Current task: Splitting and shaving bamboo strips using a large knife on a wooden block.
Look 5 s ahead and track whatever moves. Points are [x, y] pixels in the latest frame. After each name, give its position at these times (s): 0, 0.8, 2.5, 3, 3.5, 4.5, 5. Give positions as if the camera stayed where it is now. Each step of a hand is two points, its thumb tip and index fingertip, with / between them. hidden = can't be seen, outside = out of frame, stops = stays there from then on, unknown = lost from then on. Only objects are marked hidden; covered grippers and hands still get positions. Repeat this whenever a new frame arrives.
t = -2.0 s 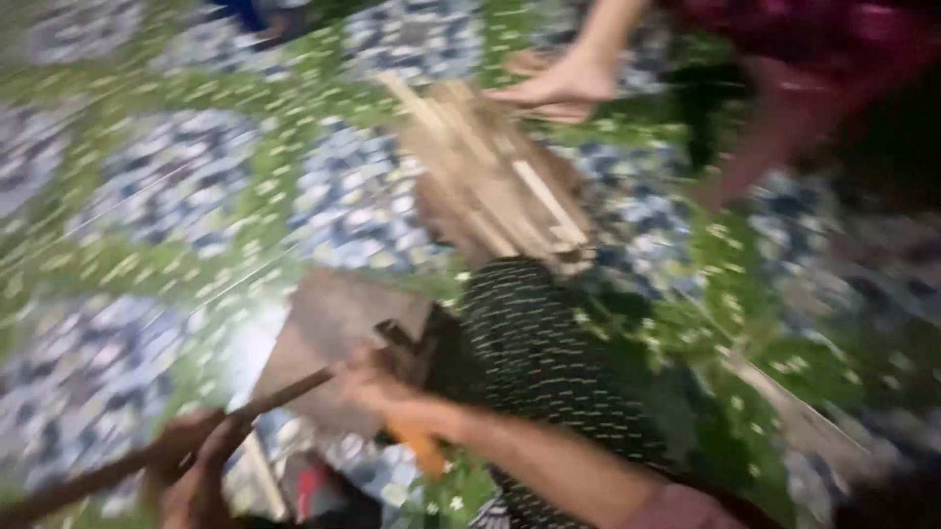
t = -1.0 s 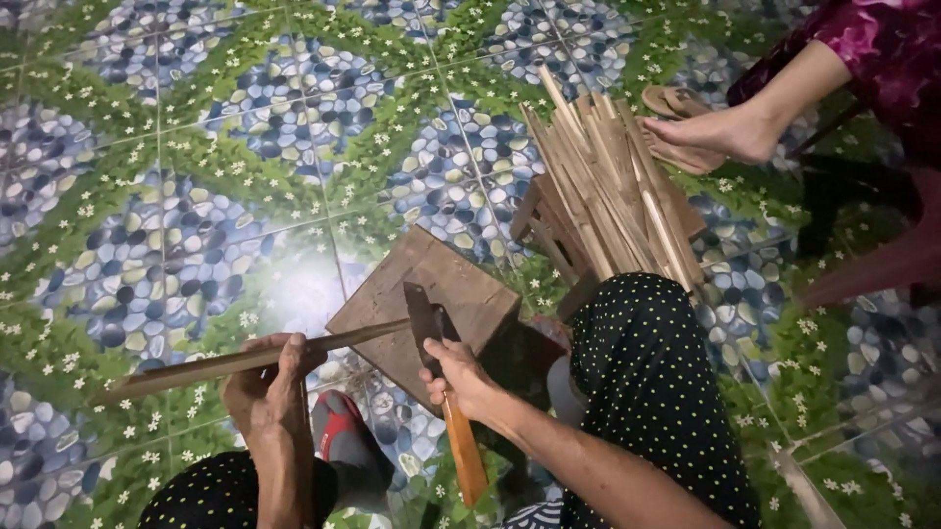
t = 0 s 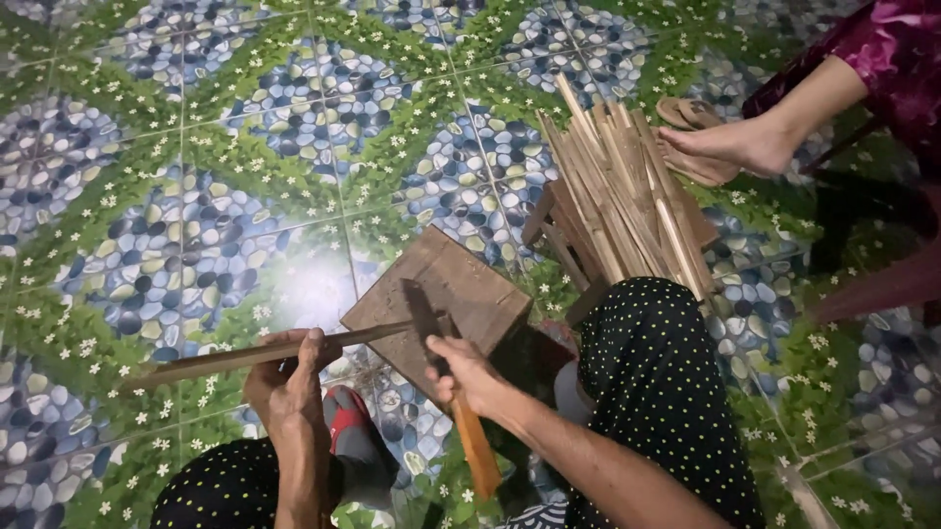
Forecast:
large knife with orange handle: [451, 386] [430, 397] [448, 383] [450, 390] [437, 398] [435, 393] [424, 403]
left hand: [313, 329]/[310, 336] [308, 327]/[312, 340] [310, 373]/[304, 374] [267, 370]/[298, 329] [258, 370]/[294, 334] [283, 351]/[293, 345] [263, 367]/[300, 325]
right hand: [427, 338]/[435, 349] [403, 350]/[413, 365] [426, 340]/[428, 348] [432, 342]/[442, 354] [416, 349]/[426, 362] [414, 343]/[423, 358] [399, 353]/[411, 366]

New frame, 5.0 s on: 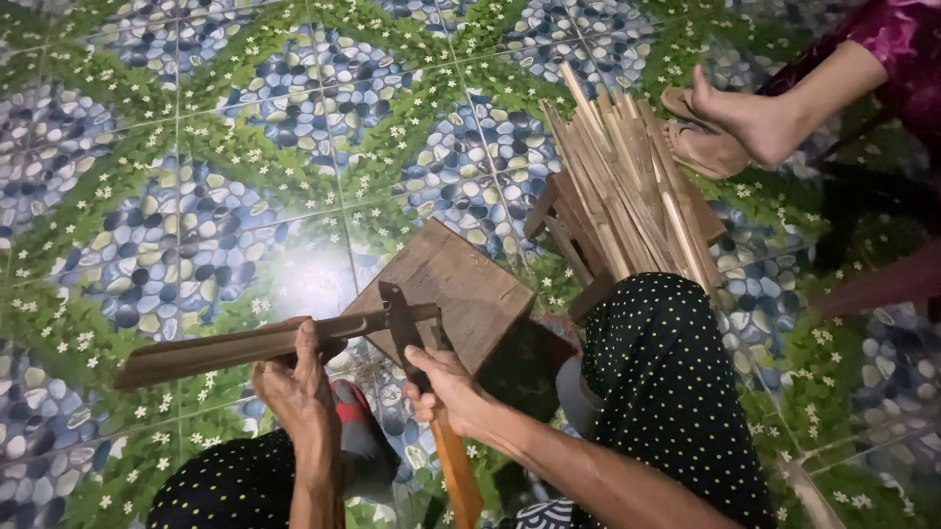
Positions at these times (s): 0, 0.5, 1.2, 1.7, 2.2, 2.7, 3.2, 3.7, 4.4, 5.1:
large knife with orange handle: [428, 403] [433, 394] [476, 319] [488, 285] [477, 288] [536, 242] [499, 296] [479, 345] [496, 343] [483, 350]
long split bamboo strip: [279, 341] [288, 337] [348, 310] [439, 301] [436, 313] [402, 314] [293, 335] [328, 347] [339, 350] [339, 352]
left hand: [263, 366]/[302, 323] [322, 352]/[320, 363] [353, 310]/[364, 312] [451, 307]/[453, 324] [445, 322]/[457, 318] [421, 349]/[421, 315] [296, 323]/[307, 306] [347, 332]/[346, 327] [333, 349]/[331, 344] [338, 347]/[332, 348]
right hand: [402, 352]/[415, 365] [406, 344]/[409, 355] [442, 282]/[436, 288] [467, 259]/[477, 249] [444, 263]/[437, 267] [529, 176]/[513, 181] [473, 242]/[477, 244] [459, 310]/[471, 295] [479, 305]/[477, 305] [466, 309]/[478, 308]

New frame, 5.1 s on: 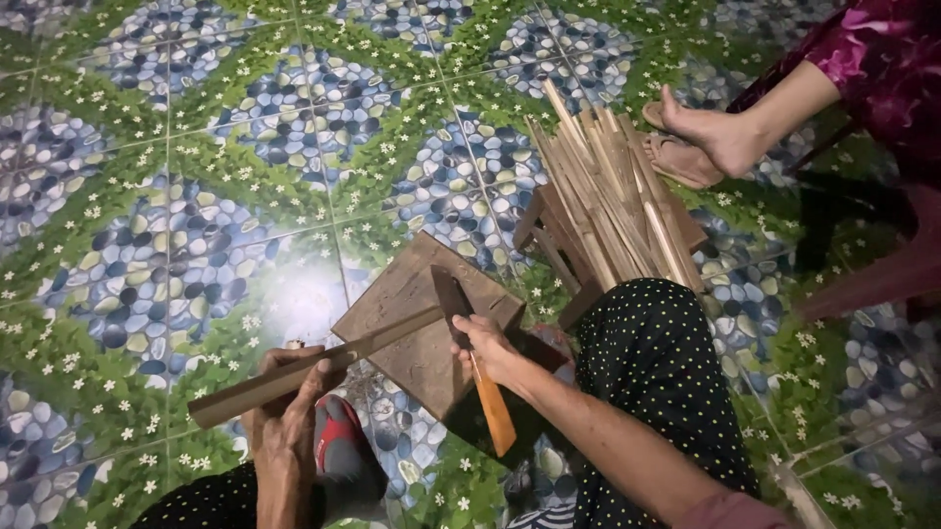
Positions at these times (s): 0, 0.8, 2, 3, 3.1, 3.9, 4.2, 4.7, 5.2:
large knife with orange handle: [472, 359] [468, 355] [440, 369] [495, 341] [447, 343] [487, 367] [457, 373] [461, 382] [465, 376]
long split bamboo strip: [326, 361] [330, 360] [328, 354] [401, 327] [346, 346] [327, 347] [328, 345] [326, 349] [319, 354]
left hand: [325, 357]/[320, 358] [335, 359]/[326, 356] [330, 352]/[319, 353] [409, 320]/[405, 319] [384, 323]/[380, 318] [317, 336]/[326, 343] [316, 339]/[322, 349] [316, 347]/[321, 376] [311, 343]/[315, 353]
right hand: [455, 318]/[467, 317] [447, 315]/[451, 319] [415, 328]/[418, 335] [475, 324]/[472, 327] [445, 324]/[455, 318] [469, 325]/[474, 334] [431, 332]/[438, 340] [436, 334]/[445, 342] [439, 335]/[442, 341]

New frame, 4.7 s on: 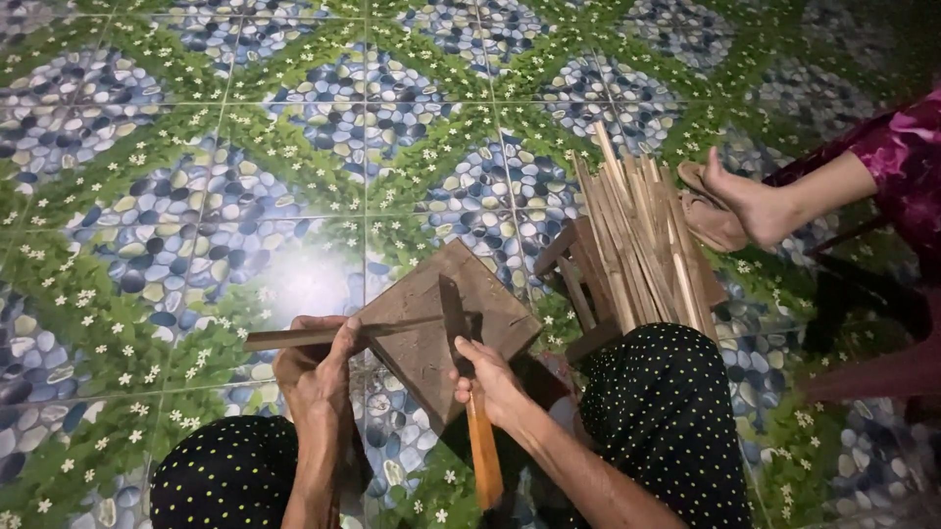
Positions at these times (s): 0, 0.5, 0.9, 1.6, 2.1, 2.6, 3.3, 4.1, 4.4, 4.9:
large knife with orange handle: [470, 391] [475, 386] [470, 386] [470, 386] [477, 374] [499, 373] [475, 378] [491, 369] [510, 371] [499, 377]
long split bamboo strip: [357, 331] [356, 333] [356, 334] [354, 336] [358, 336] [370, 340] stops
left hand: [349, 327]/[348, 356] [351, 321]/[351, 332] [351, 323]/[354, 352] [352, 331]/[349, 331] [382, 334]/[376, 321] [380, 350]/[383, 346] [349, 365]/[390, 347] [377, 346]/[391, 350] [328, 416]/[350, 346] [384, 347]/[387, 347]
right hand: [455, 340]/[461, 349] [458, 341]/[459, 347] [451, 341]/[452, 354] [453, 343]/[453, 352] [466, 330]/[465, 341] [483, 328]/[485, 342] [454, 331]/[463, 341] [471, 326]/[474, 336] [495, 330]/[497, 345] [482, 331]/[485, 347]

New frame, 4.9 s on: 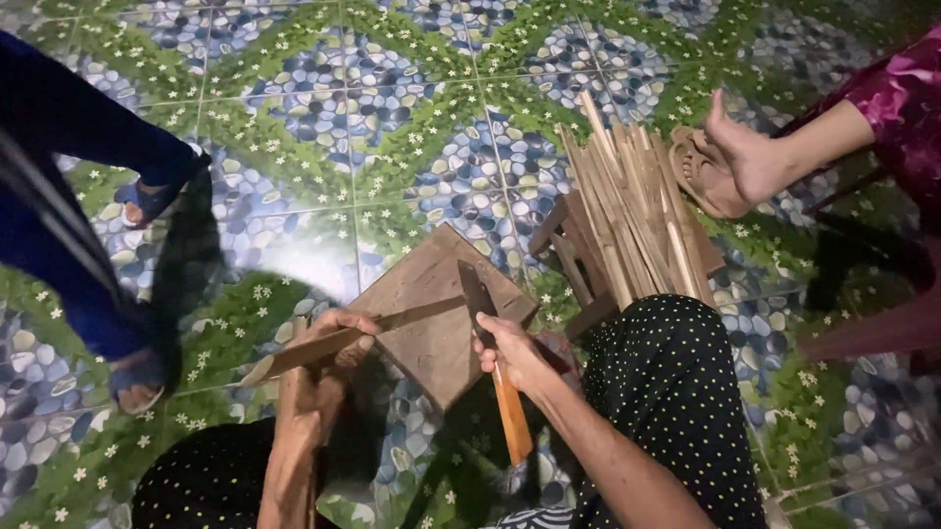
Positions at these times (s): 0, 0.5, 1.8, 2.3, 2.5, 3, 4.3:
large knife with orange handle: [496, 360] [452, 379] [435, 393] [475, 365] [472, 369] [494, 379] [498, 353]
left hand: [369, 339]/[372, 339] [346, 345]/[376, 336] [346, 325]/[333, 328] [371, 322]/[366, 313] [386, 330]/[376, 317] [370, 333]/[372, 322] [379, 330]/[378, 318]
right hand: [475, 315]/[480, 331] [426, 341]/[432, 361] [407, 351]/[409, 365] [455, 328]/[453, 334] [461, 343]/[458, 348] [481, 343]/[477, 347] [479, 320]/[485, 312]

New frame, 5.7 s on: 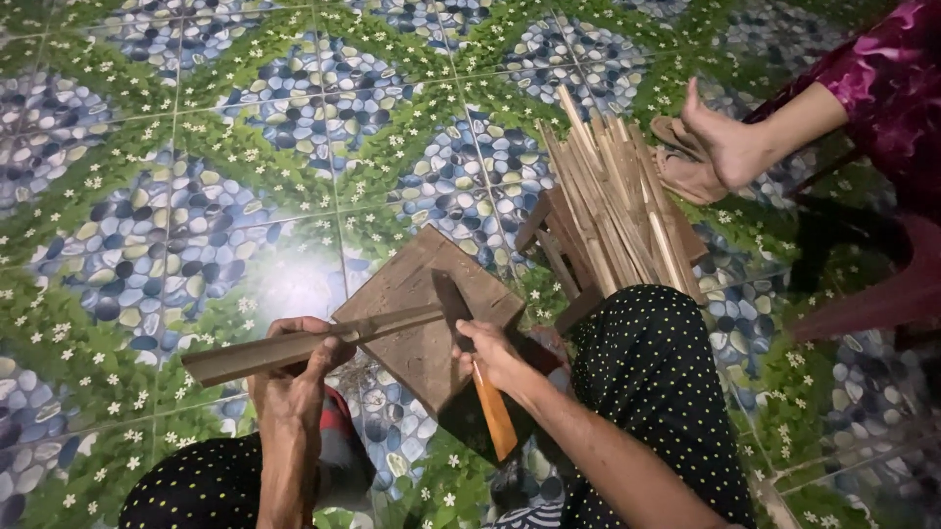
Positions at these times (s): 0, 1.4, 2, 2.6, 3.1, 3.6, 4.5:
large knife with orange handle: [473, 363] [457, 371] [437, 383] [434, 389] [441, 369] [441, 379] [432, 388]
right hand: [457, 324]/[466, 333] [438, 329]/[442, 331] [415, 335]/[421, 341] [415, 338]/[417, 349] [426, 334]/[426, 312] [422, 340]/[421, 303] [407, 349]/[405, 308]

